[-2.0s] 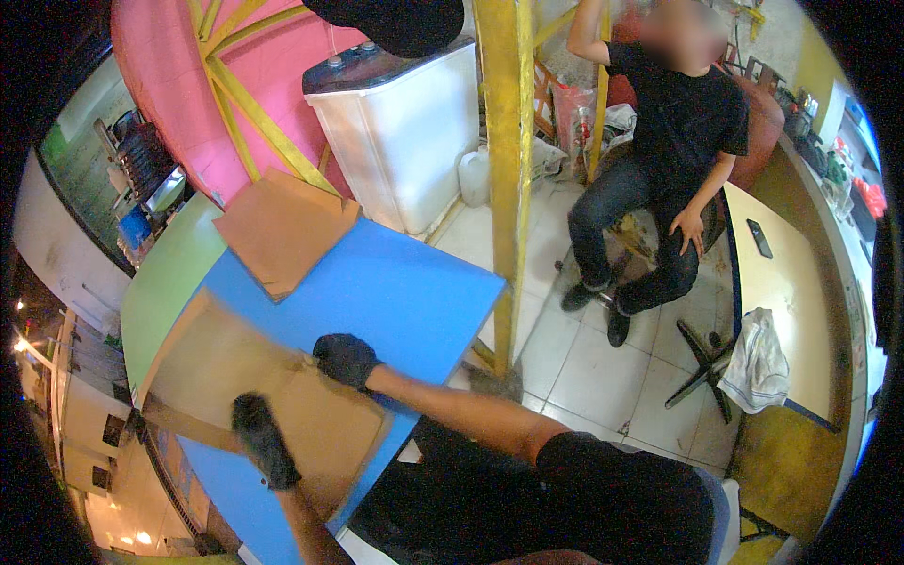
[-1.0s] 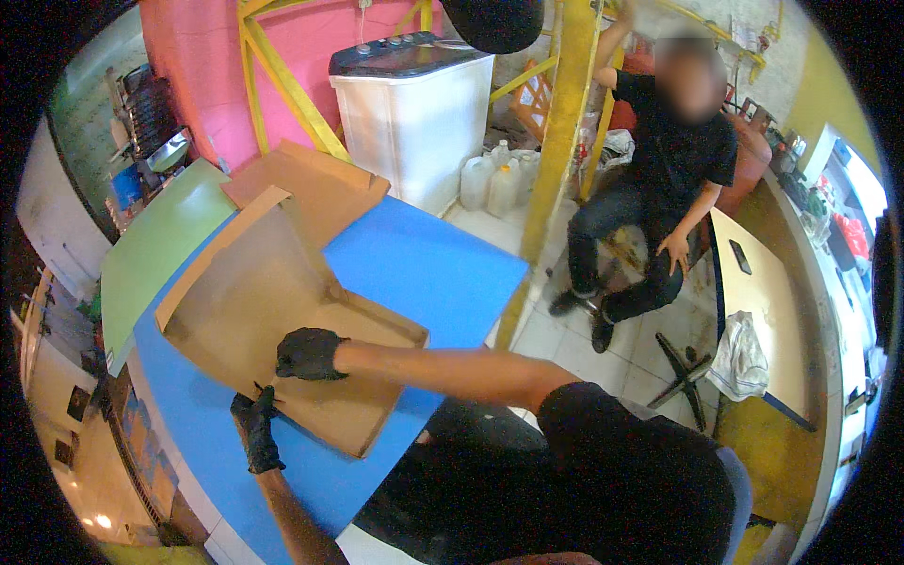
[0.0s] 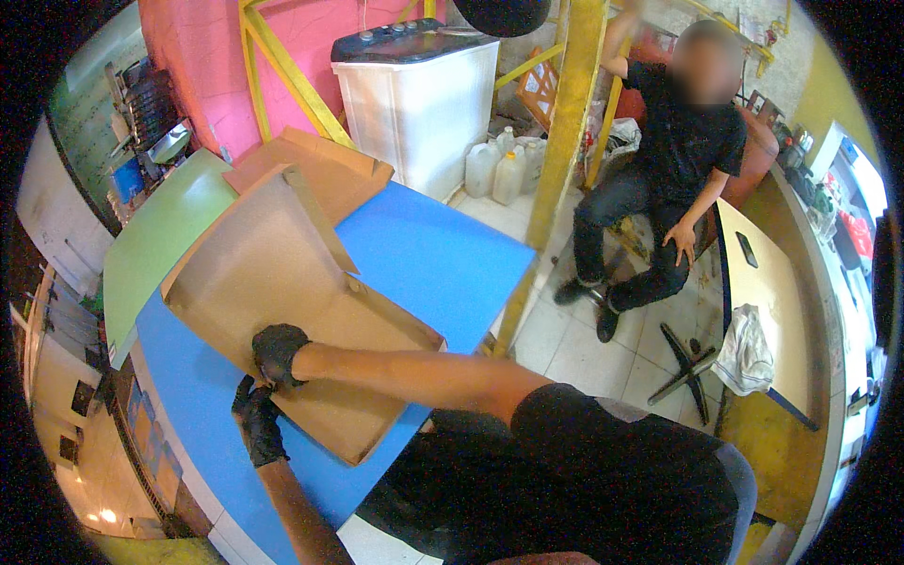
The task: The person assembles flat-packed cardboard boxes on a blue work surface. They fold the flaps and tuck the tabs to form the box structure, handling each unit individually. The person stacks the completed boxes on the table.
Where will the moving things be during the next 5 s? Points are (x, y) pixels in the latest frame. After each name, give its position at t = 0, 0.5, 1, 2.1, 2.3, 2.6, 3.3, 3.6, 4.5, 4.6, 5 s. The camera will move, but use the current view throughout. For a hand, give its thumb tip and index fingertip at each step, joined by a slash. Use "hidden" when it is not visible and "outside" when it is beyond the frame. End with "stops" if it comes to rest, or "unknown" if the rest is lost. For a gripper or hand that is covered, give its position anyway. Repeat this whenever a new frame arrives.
assembled brown cardboard box: (304, 322) (319, 318) (325, 300) (324, 326) (329, 325) (328, 326) (328, 335) (305, 341) (349, 367) (353, 369) (356, 370)
left hand: (267, 389)/(254, 372) (273, 378)/(270, 367) (287, 365)/(280, 362) (280, 378)/(278, 373) (279, 377)/(279, 371) (283, 382)/(281, 376) (284, 382)/(272, 359) (256, 404)/(232, 373) (267, 401)/(254, 378) (278, 409)/(264, 376) (364, 476)/(325, 449)
right hand: (276, 377)/(277, 367) (280, 374)/(291, 365) (293, 357)/(303, 356) (286, 372)/(297, 370) (292, 366)/(302, 364) (295, 374)/(301, 372) (296, 388)/(301, 376) (311, 347)/(345, 344) (387, 276)/(373, 264) (401, 286)/(381, 273) (450, 368)/(422, 320)

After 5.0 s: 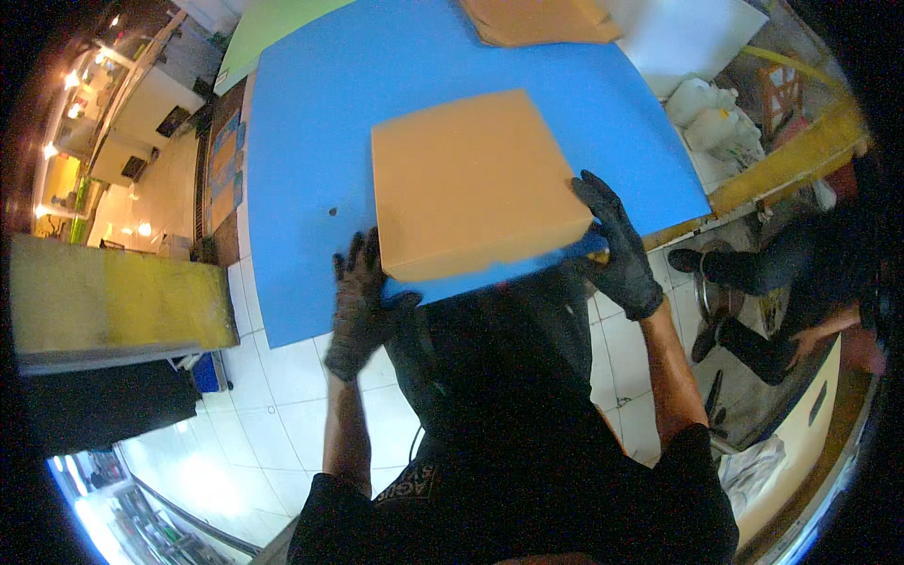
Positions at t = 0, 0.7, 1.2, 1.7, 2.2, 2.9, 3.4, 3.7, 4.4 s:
assembled brown cardboard box: (477, 184) (382, 181) (369, 183) (445, 140) (446, 28) (340, 6) (331, 6) (328, 14) (304, 25)
left hand: (408, 288)/(390, 240) (454, 233)/(456, 216) (475, 249)/(477, 221) (389, 215)/(390, 189) (426, 86)/(422, 68) (405, 73)/(438, 66) (385, 72)/(397, 62) (360, 77)/(384, 59) (380, 76)/(414, 67)
right hand: (568, 247)/(578, 182) (500, 240)/(523, 172) (501, 226)/(517, 178) (550, 196)/(555, 156) (547, 89)/(540, 80) outside outside (366, 1)/outside (365, 25)/(374, 40)

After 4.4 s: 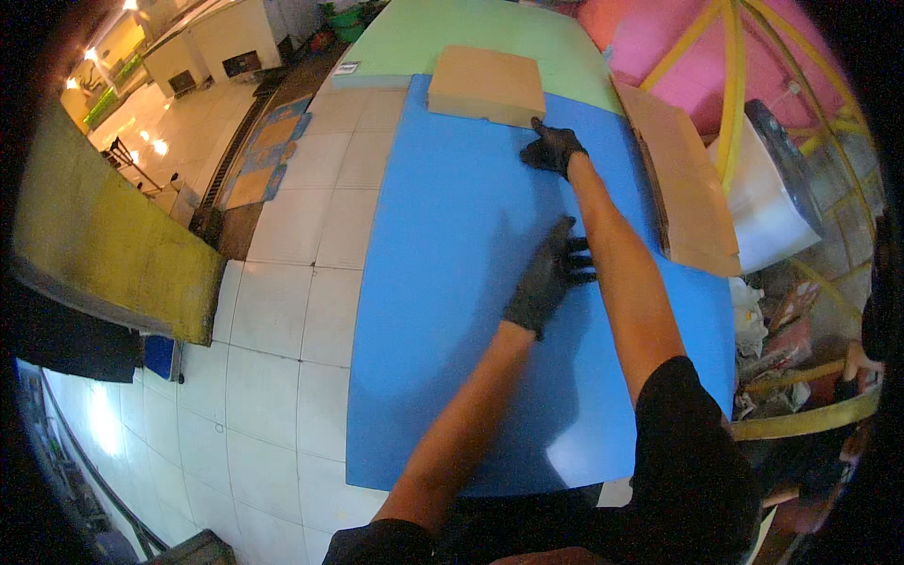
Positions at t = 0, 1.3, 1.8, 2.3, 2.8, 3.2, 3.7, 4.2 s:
flat brown cardboard box blank: (681, 177) (681, 178) (682, 175) (677, 142) (750, 234) (572, 393) (576, 430) (633, 449)
right hand: (529, 120)/(525, 139) (657, 220)/(658, 214) (674, 218)/(671, 209) (725, 174)/(722, 169) (789, 338)/(795, 314) (700, 452)/(715, 432) (666, 404)/(690, 368) (695, 375)/(768, 340)

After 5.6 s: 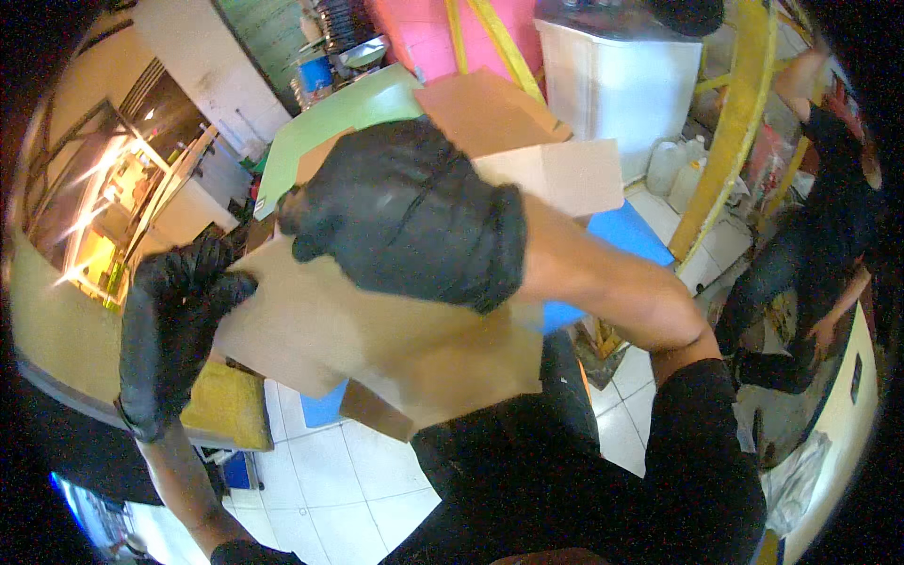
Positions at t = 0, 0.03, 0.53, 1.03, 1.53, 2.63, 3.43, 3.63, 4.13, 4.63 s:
flat brown cardboard box blank: (417, 318) (413, 319) (383, 307) (377, 310) (380, 281) (407, 283) (437, 285) (453, 294) (450, 286) (453, 280)
left hand: (234, 288)/(222, 266) (234, 285)/(222, 266) (222, 264)/(212, 243) (209, 282)/(204, 259) (224, 315)/(227, 244) (258, 193)/(258, 173) (300, 195)/(302, 193) (334, 187)/(329, 178) (365, 237)/(349, 206) (310, 243)/(332, 220)
right hand: (328, 244)/(304, 231) (333, 235)/(316, 219) (446, 169)/(432, 141) (507, 217)/(419, 120) (507, 65)/(501, 34) (465, 106)/(438, 70) (430, 99)/(404, 30) (360, 184)/(333, 128) (368, 162)/(356, 113) (385, 151)/(369, 103)

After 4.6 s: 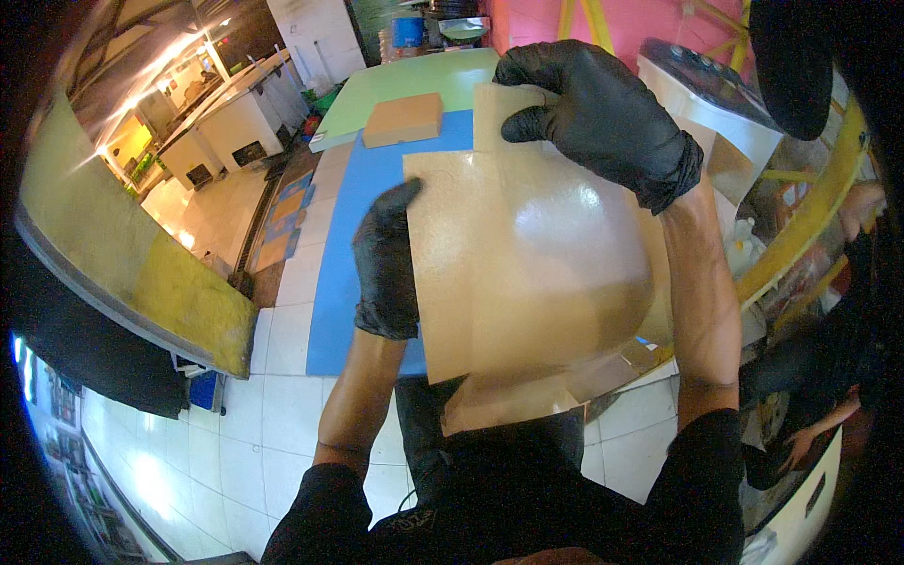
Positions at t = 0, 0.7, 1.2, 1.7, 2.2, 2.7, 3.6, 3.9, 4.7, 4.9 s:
flat brown cardboard box blank: (537, 275) (529, 250) (517, 248) (506, 251) (502, 247) (509, 240) (518, 254) (516, 285) (528, 333) (518, 340)
left hand: (401, 187)/(429, 173) (379, 144)/(396, 140) (394, 177)/(406, 167) (412, 178)/(425, 192) (406, 186)/(411, 186) (424, 218)/(424, 222) (453, 264)/(452, 266) (448, 277)/(451, 276) (441, 365)/(447, 368) (448, 400)/(443, 391)
right hand: (516, 126)/(515, 75) (739, 152)/(722, 120) (640, 163)/(632, 152) (647, 163)/(636, 156) (612, 199)/(595, 193) (599, 217)/(591, 217) (619, 234)/(600, 226) (587, 281)/(584, 279) (594, 348)/(587, 354) (588, 373)/(580, 377)

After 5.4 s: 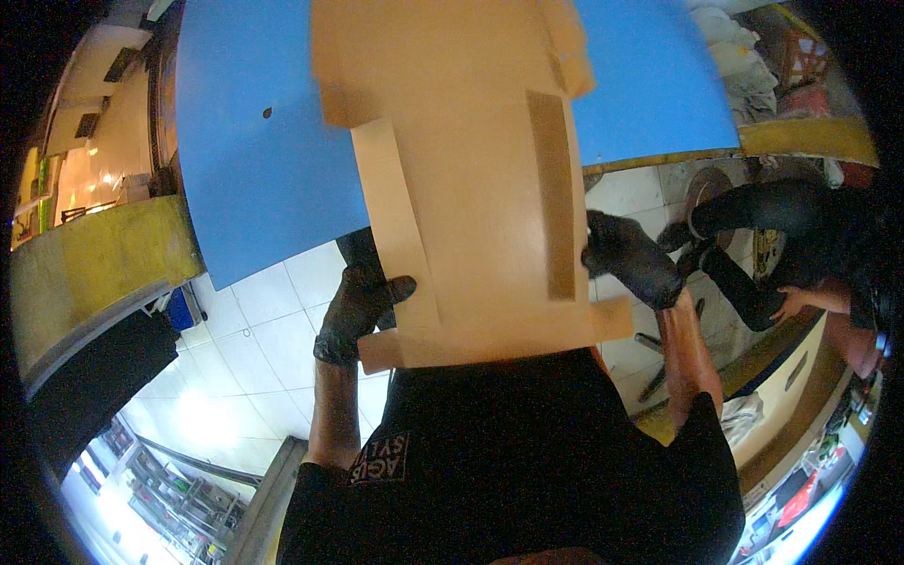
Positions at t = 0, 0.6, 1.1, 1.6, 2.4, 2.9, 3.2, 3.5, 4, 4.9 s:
flat brown cardboard box blank: (466, 162) (473, 190) (478, 202) (475, 200) (466, 137) (666, 134) (753, 145) (774, 422) (741, 122) (765, 142)
left hand: (414, 279)/(407, 275) (379, 286)/(392, 274) (407, 331)/(407, 338) (412, 326)/(409, 331) (440, 348)/(438, 318) (562, 354)/(611, 286) unknown
right hand: (578, 249)/(568, 239) (584, 299)/(578, 267) (586, 300)/(585, 269) (594, 329)/(591, 295) (607, 353)/(594, 313) (756, 286)/(773, 253) (842, 290)/(860, 258) unknown

